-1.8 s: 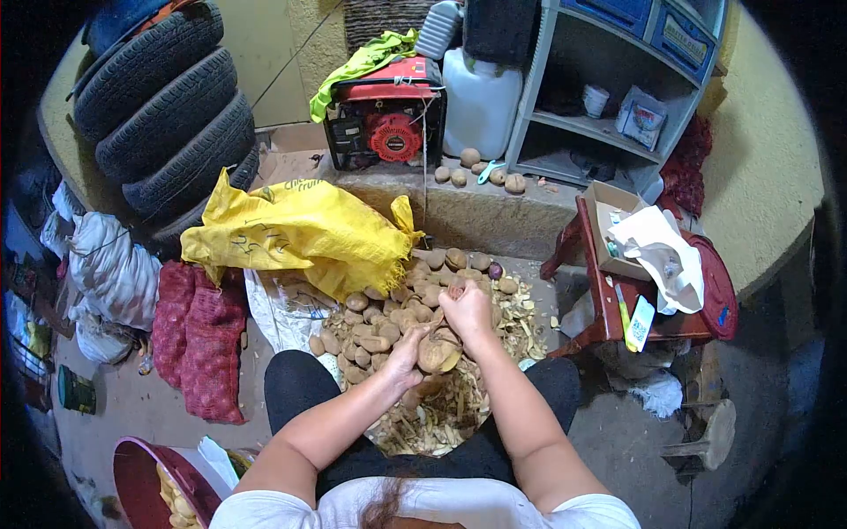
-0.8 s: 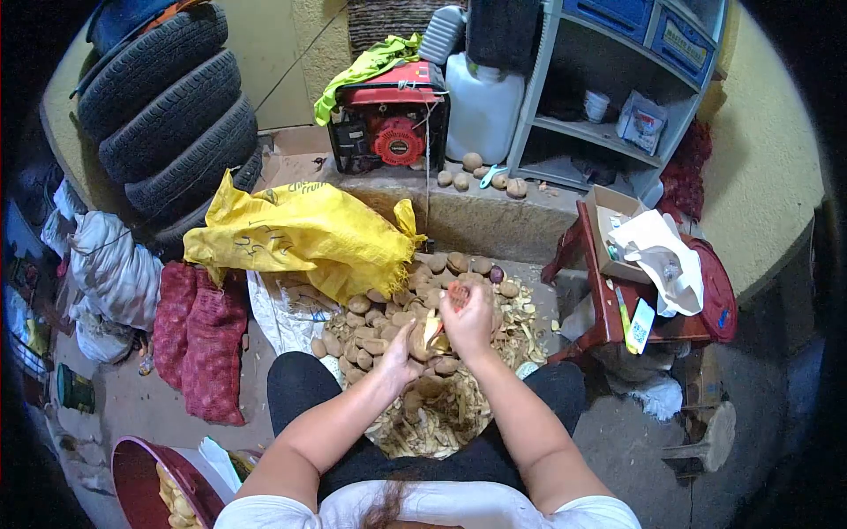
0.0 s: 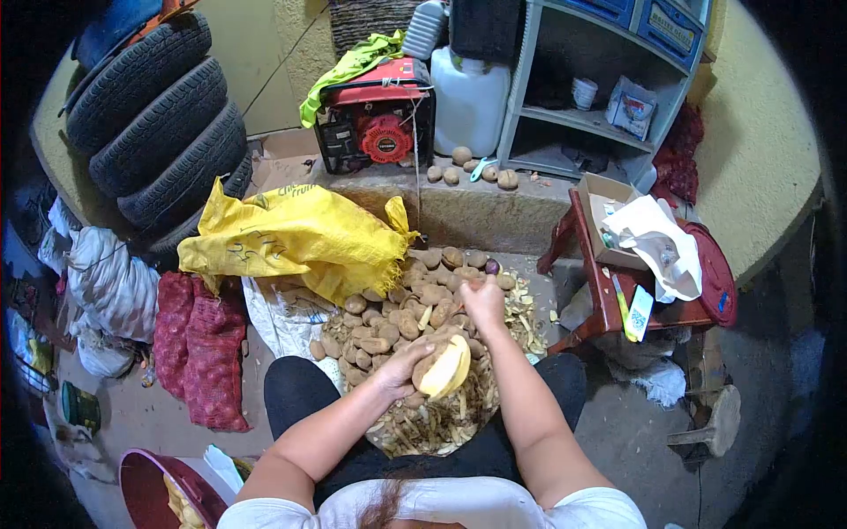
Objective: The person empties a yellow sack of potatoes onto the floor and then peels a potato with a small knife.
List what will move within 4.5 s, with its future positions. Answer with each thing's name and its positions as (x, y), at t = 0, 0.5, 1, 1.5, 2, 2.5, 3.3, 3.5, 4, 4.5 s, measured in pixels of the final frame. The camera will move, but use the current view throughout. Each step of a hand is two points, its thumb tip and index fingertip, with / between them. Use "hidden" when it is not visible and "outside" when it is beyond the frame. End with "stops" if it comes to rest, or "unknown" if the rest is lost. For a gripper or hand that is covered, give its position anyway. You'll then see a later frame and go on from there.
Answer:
large creased potato: (442, 366) (421, 336) (419, 334) (418, 341) (430, 350) (415, 334) (423, 345) (422, 346) (434, 352) (426, 341)
orange vegetable peeler: (464, 295) (461, 313) (446, 307) (437, 308) (458, 296) (469, 295) (441, 309) (444, 304) (457, 300) (446, 307)
left hand: (430, 340)/(444, 338) (403, 317)/(423, 319) (404, 314)/(426, 314) (406, 317)/(429, 320) (421, 325)/(444, 333) (400, 313)/(427, 319) (412, 320)/(439, 321) (411, 325)/(436, 328) (418, 329)/(449, 337) (411, 319)/(438, 323)
right hand: (465, 282)/(480, 282) (453, 295)/(446, 303) (438, 292)/(458, 285) (424, 298)/(448, 285) (456, 277)/(467, 283) (473, 275)/(479, 281) (430, 297)/(453, 290) (435, 291)/(454, 288) (462, 282)/(473, 288) (449, 286)/(462, 288)

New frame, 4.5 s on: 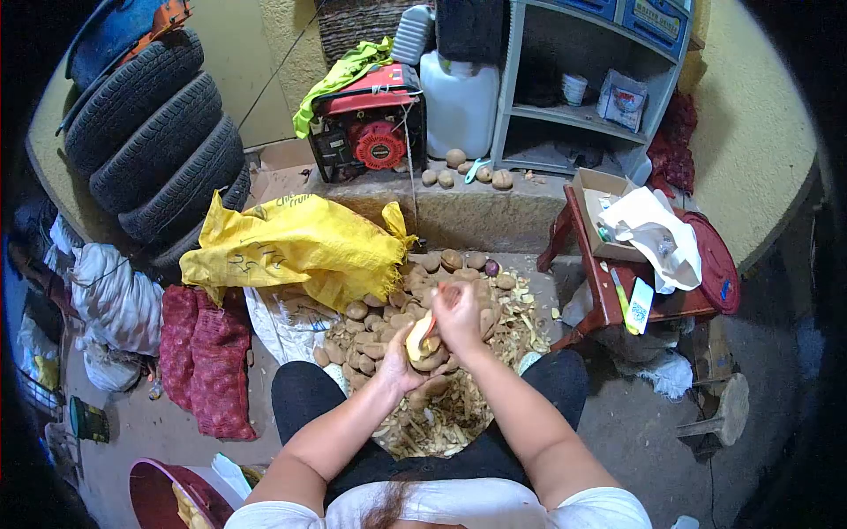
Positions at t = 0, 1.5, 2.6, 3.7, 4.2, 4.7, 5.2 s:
large creased potato: (423, 343) (427, 341) (421, 342) (437, 364) (429, 344) (440, 366) (435, 359)
orange vegetable peeler: (442, 308) (479, 285) (440, 309) (473, 290) (448, 305) (458, 301) (470, 292)
left hand: (407, 321)/(435, 324) (410, 323)/(435, 322) (411, 319)/(424, 321) (427, 351)/(439, 334) (413, 324)/(437, 327) (430, 344)/(437, 343) (427, 341)/(437, 335)
right hand: (443, 287)/(457, 288) (485, 269)/(485, 283) (429, 299)/(454, 288) (469, 283)/(484, 285) (437, 298)/(459, 291) (451, 293)/(468, 289) (474, 284)/(488, 285)

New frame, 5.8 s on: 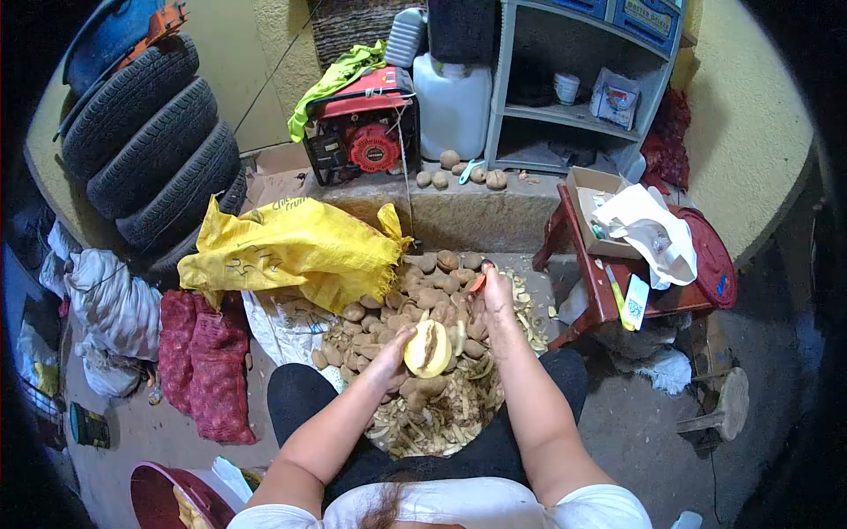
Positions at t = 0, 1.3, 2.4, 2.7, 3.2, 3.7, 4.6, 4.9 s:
large creased potato: (427, 349) (425, 343) (421, 349) (427, 351) (427, 353) (427, 347) (417, 333) (419, 338)
orange vegetable peeler: (478, 282) (446, 298) (452, 297) (453, 296) (467, 293) (478, 288) (479, 279) (445, 297)
left hand: (412, 328)/(425, 326) (412, 323)/(429, 324) (413, 324)/(432, 327) (417, 327)/(435, 330) (420, 332)/(429, 330) (416, 324)/(430, 325) (397, 313)/(423, 313) (401, 313)/(428, 315)
right hand: (484, 264)/(477, 275) (439, 287)/(456, 283) (452, 279)/(464, 279) (449, 282)/(463, 282) (469, 276)/(477, 281) (482, 270)/(492, 276) (472, 269)/(490, 263) (439, 282)/(458, 278)

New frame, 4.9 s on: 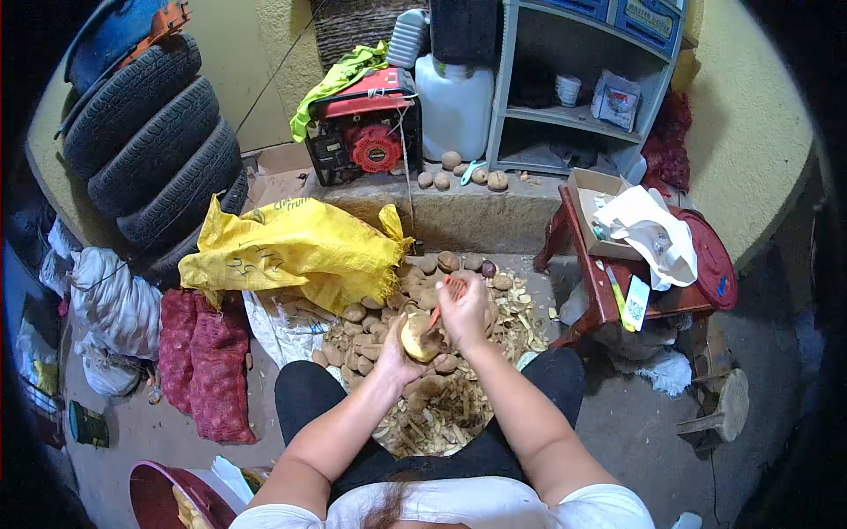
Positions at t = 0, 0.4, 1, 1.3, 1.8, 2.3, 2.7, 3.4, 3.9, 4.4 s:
large creased potato: (421, 339) (424, 345) (417, 347) (422, 346) (426, 350) (430, 357) (427, 347) (431, 351) (432, 350) (420, 343)
orange vegetable peeler: (447, 298) (440, 303) (470, 294) (446, 318) (447, 307) (476, 291) (471, 289) (447, 305) (472, 295) (461, 306)
left hand: (403, 313)/(430, 316) (412, 319)/(436, 322) (402, 321)/(434, 327) (406, 321)/(433, 323) (411, 322)/(437, 327) (415, 332)/(441, 338) (410, 325)/(435, 329) (420, 325)/(439, 334) (418, 327)/(441, 332) (406, 320)/(428, 322)
right hand: (441, 282)/(460, 278) (432, 290)/(449, 287) (470, 278)/(475, 283) (447, 295)/(445, 304) (440, 293)/(460, 289) (478, 277)/(489, 283) (468, 272)/(478, 276) (439, 291)/(459, 291) (477, 279)/(486, 284) (460, 282)/(453, 287)

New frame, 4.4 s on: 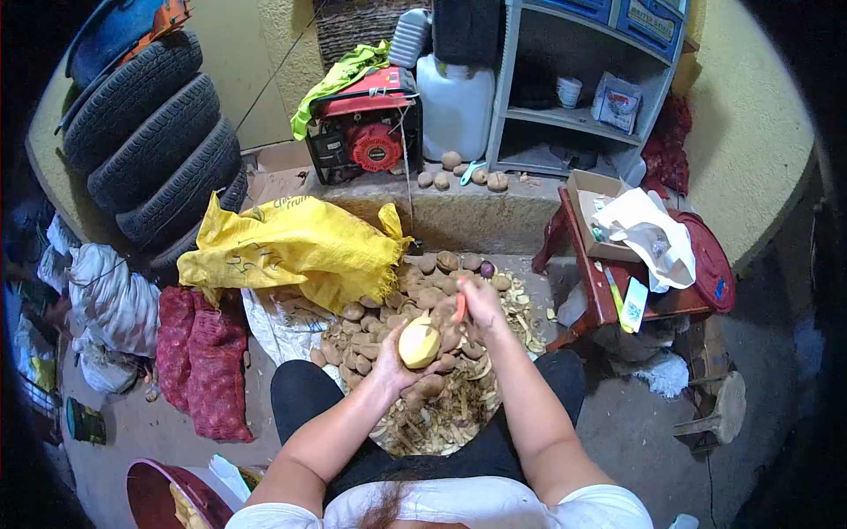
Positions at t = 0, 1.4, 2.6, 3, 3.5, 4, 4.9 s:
large creased potato: (420, 343) (430, 350) (425, 329) (423, 332) (409, 326) (420, 326) (421, 329)
orange vegetable peeler: (461, 305) (451, 297) (451, 322) (449, 322) (527, 310) (593, 297) (599, 307)
left hand: (406, 319)/(427, 322) (420, 344)/(439, 330) (407, 320)/(417, 317) (400, 315)/(424, 318) (383, 304)/(410, 305) (396, 310)/(423, 311) (402, 316)/(423, 313)
right hand: (459, 282)/(453, 287) (442, 284)/(459, 282) (438, 306)/(425, 316) (438, 309)/(425, 319) (558, 263)/(565, 258) (597, 293)/(602, 271) (619, 308)/(632, 305)

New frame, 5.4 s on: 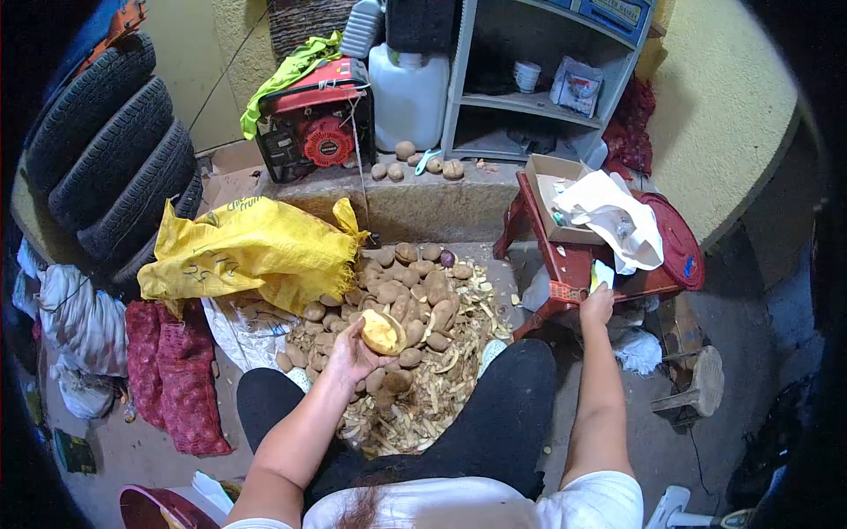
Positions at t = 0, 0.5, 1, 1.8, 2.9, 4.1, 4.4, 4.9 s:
large creased potato: (383, 332) (380, 330) (357, 310) (327, 295) (330, 300) (333, 303) (336, 303) (330, 299)
small knife with yellow-green handle: (596, 282) (614, 274) (421, 276) (345, 317) (353, 315) (360, 321) stops
left hand: (362, 320)/(383, 316) (360, 317)/(381, 312) (334, 302)/(351, 291) (324, 312)/(328, 280) (343, 312)/(333, 285) (330, 318)/(332, 287) (335, 320)/(339, 288) (328, 312)/(329, 285)
right hand: (591, 295)/(602, 288) (614, 289)/(614, 290) (458, 290)/(435, 287) (372, 328)/(371, 293) (368, 323)/(362, 290) (371, 323)/(375, 326) (370, 327)/(376, 333) (371, 328)/(371, 295)

